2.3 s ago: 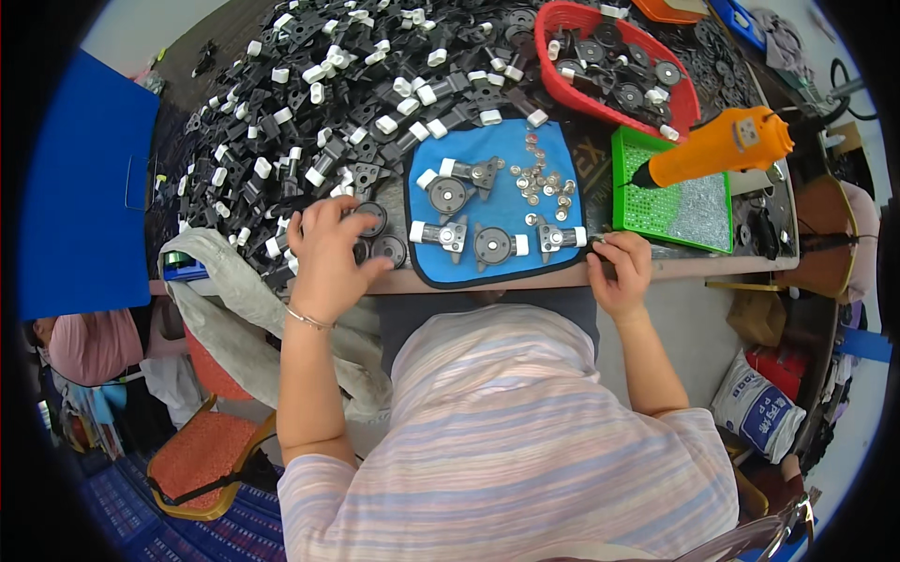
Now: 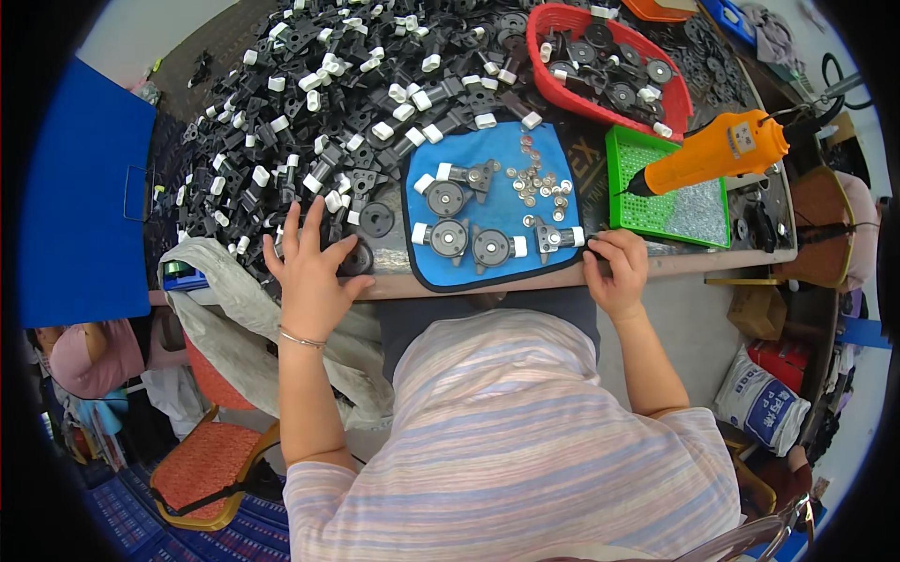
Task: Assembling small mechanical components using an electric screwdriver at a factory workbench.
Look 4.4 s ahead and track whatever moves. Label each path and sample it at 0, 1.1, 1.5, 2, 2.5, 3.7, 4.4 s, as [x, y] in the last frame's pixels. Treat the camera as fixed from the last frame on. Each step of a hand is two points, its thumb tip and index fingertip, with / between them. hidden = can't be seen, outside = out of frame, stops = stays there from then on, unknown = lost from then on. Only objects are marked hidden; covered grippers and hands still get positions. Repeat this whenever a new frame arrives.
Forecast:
black round plastic disc: [354, 259] [456, 174] [469, 178] [462, 176] [471, 178] stops
left hand: [362, 284]/[351, 255] [421, 175]/[437, 170] [452, 178]/[459, 165] [455, 197]/[446, 157] [456, 209]/[470, 163] [459, 202]/[464, 165] [369, 236]/[366, 205]

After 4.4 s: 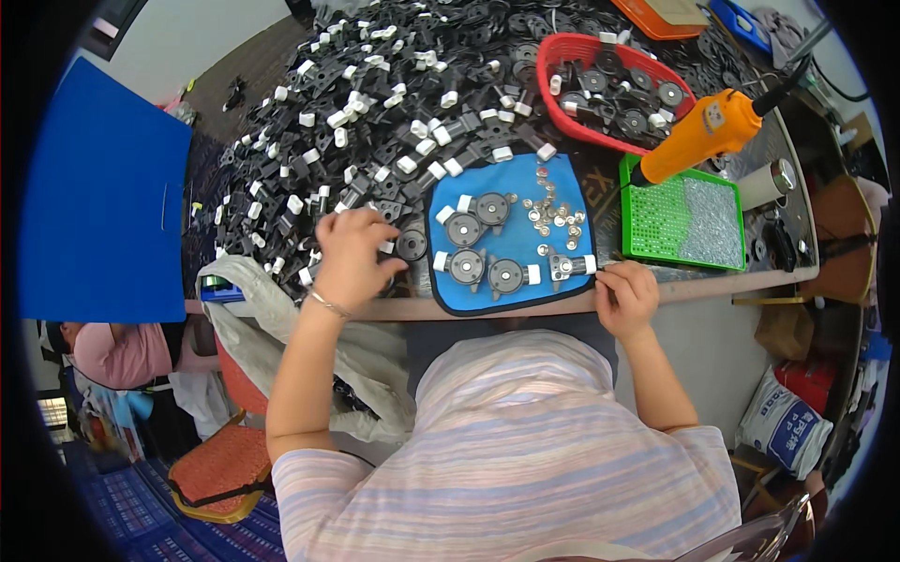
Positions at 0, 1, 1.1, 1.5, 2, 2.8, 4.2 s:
orange electric screwdriver: [699, 136] [699, 136] [699, 136] [699, 136] [699, 136] [740, 197] [731, 193]
black round plastic disc: [411, 246] [583, 268] [575, 259] [561, 263] stops
left hand: [395, 262]/[391, 233] [525, 335]/[524, 292] [524, 326]/[522, 288] [508, 314]/[503, 287] [554, 291]/[555, 250] [562, 290]/[566, 252] [563, 288]/[562, 248]

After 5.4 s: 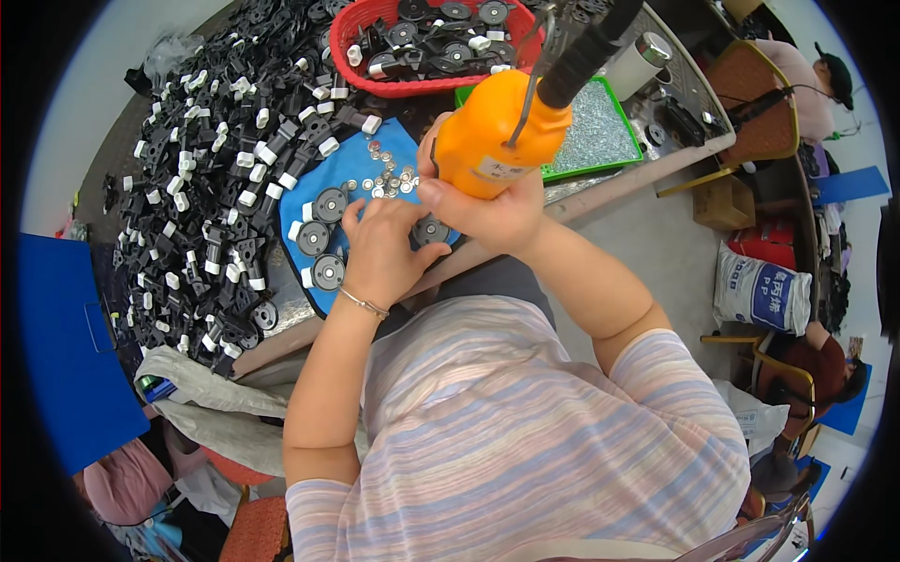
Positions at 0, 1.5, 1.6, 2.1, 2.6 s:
orange electric screwdriver: [492, 138] [583, 79] [612, 83] [546, 115] [463, 144]
right hand: [419, 193]/[428, 162] [514, 88]/[536, 65] [526, 87]/[545, 66] [451, 153]/[468, 114] [403, 189]/[411, 154]

